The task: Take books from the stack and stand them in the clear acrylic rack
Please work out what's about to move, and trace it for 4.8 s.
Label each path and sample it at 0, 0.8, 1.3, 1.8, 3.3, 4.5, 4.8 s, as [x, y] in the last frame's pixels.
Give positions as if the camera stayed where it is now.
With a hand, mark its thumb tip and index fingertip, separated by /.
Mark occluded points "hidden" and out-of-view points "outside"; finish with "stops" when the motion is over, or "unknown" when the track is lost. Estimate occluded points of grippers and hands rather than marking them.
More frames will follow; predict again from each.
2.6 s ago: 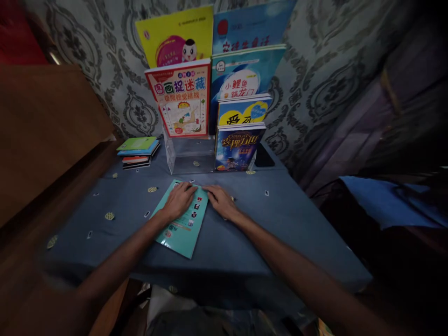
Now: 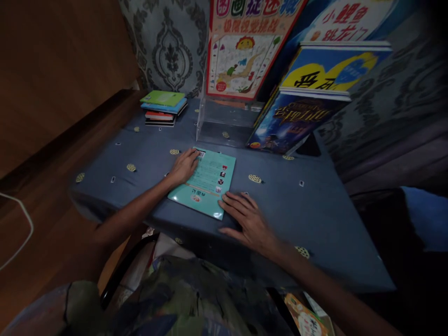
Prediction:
teal and white Journey to the West book: [205, 181] [206, 184] [224, 161] [200, 174] stops
left hand: [196, 160]/[200, 153] [175, 154]/[196, 175] [187, 122]/[201, 129] unknown
right hand: [219, 227]/[214, 204] [242, 200]/[234, 198] [259, 123]/[256, 141] [230, 151]/[233, 160] [239, 161]/[233, 154] stops

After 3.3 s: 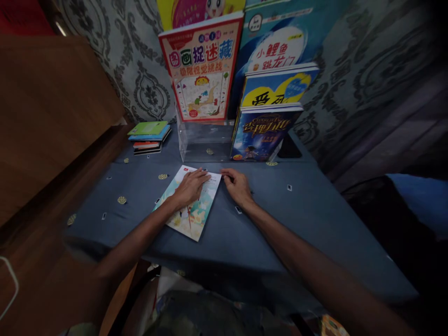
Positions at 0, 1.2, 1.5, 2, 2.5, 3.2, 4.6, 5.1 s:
left hand: [202, 183]/[211, 178] [196, 204]/[213, 202] [188, 222]/[204, 223] [177, 223]/[195, 223] [173, 179]/[183, 172] [145, 218]/[160, 214] [209, 194]/[221, 189] [172, 194]/[182, 188]
right hand: [224, 177]/[217, 172] [224, 178]/[217, 174] [224, 178]/[217, 175] [223, 178]/[217, 175] [214, 183]/[211, 177] [214, 184]/[211, 177] [222, 179]/[213, 174] [220, 180]/[213, 174]

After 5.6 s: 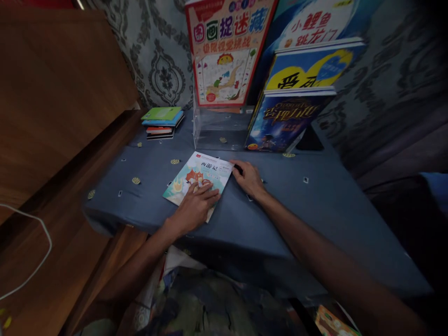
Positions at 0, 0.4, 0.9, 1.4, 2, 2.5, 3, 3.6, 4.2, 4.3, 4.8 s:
teal and white Journey to the West book: [200, 185] [200, 185] [201, 185] [202, 186] [199, 186] [186, 180] [187, 180] [187, 180] [179, 186] stops
left hand: [208, 205]/[221, 199] [171, 215]/[187, 207] [180, 229]/[199, 219] [183, 188]/[192, 180] [231, 190]/[236, 180] [205, 194]/[207, 182] [205, 188]/[205, 187] [207, 193]/[207, 186] [189, 225]/[191, 195] [188, 223]/[191, 198] [187, 212]/[192, 203]
right hand: [232, 169]/[226, 163] [232, 169]/[226, 163] [231, 170]/[225, 164] [232, 169]/[225, 163] [237, 166]/[232, 152] [224, 170]/[218, 169] [230, 166]/[221, 163] [220, 177]/[214, 180] [204, 170]/[198, 164] [201, 170]/[196, 162] [199, 185]/[195, 174]

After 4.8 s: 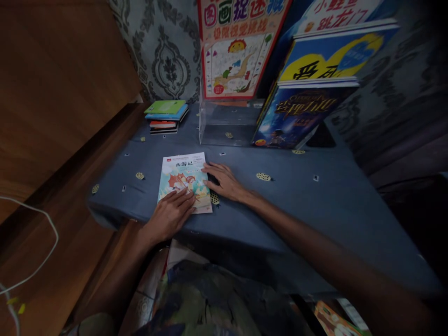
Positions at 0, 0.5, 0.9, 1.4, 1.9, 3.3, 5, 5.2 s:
teal and white Journey to the West book: [184, 181] [184, 182] [184, 183] [185, 184] [194, 184] [221, 146] [228, 196] [224, 176]
left hand: [193, 209]/[198, 200] [195, 206]/[200, 195] [184, 168]/[186, 158] [167, 170]/[164, 160] [172, 158]/[173, 161] unknown
right hand: [204, 181]/[200, 170] [204, 206]/[200, 184] [203, 209]/[200, 181] [192, 177]/[195, 162] [202, 171]/[206, 154] [253, 142]/[239, 142] [254, 205]/[240, 192] [258, 190]/[246, 180]

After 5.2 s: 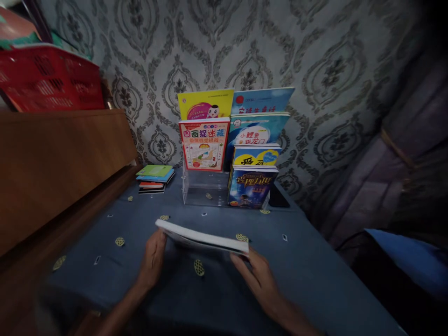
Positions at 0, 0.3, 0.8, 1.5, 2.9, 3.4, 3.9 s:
teal and white Journey to the West book: [202, 241] [199, 234] [201, 234] [200, 238] [205, 170] [208, 138] [209, 140]
left hand: [165, 230]/[172, 241] [166, 228]/[169, 243] [167, 228]/[175, 235] [174, 230]/[178, 231] [186, 155]/[187, 158] [184, 128]/[186, 129] [188, 128]/[190, 132]
right hand: [232, 256]/[223, 245] [227, 241]/[222, 229] [226, 242]/[221, 224] [225, 242]/[220, 220] [221, 169]/[220, 167] [223, 137]/[224, 134] unknown

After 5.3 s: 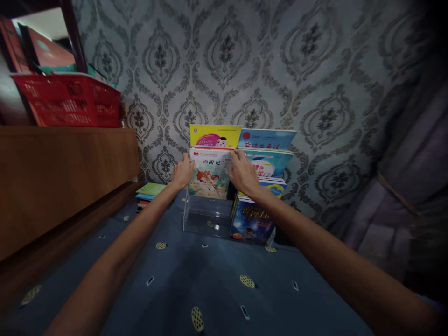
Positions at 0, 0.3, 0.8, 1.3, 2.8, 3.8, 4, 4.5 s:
small light green book: [152, 189] [152, 189] [152, 189] [152, 189] [155, 190] [168, 258] [173, 266] [178, 263]
left hand: [193, 162]/[190, 156] [195, 161]/[195, 147] [190, 170]/[186, 150] [160, 228]/[162, 221] [163, 200]/[160, 200] [176, 300]/[186, 287] outside/[217, 322] [177, 254]/[184, 250]
right hand: [231, 165]/[226, 154] [232, 166]/[227, 153] [206, 227]/[195, 216] [197, 272]/[190, 265] [199, 271]/[192, 264] [209, 253]/[200, 246] [213, 255]/[204, 247] [192, 290]/[193, 274]

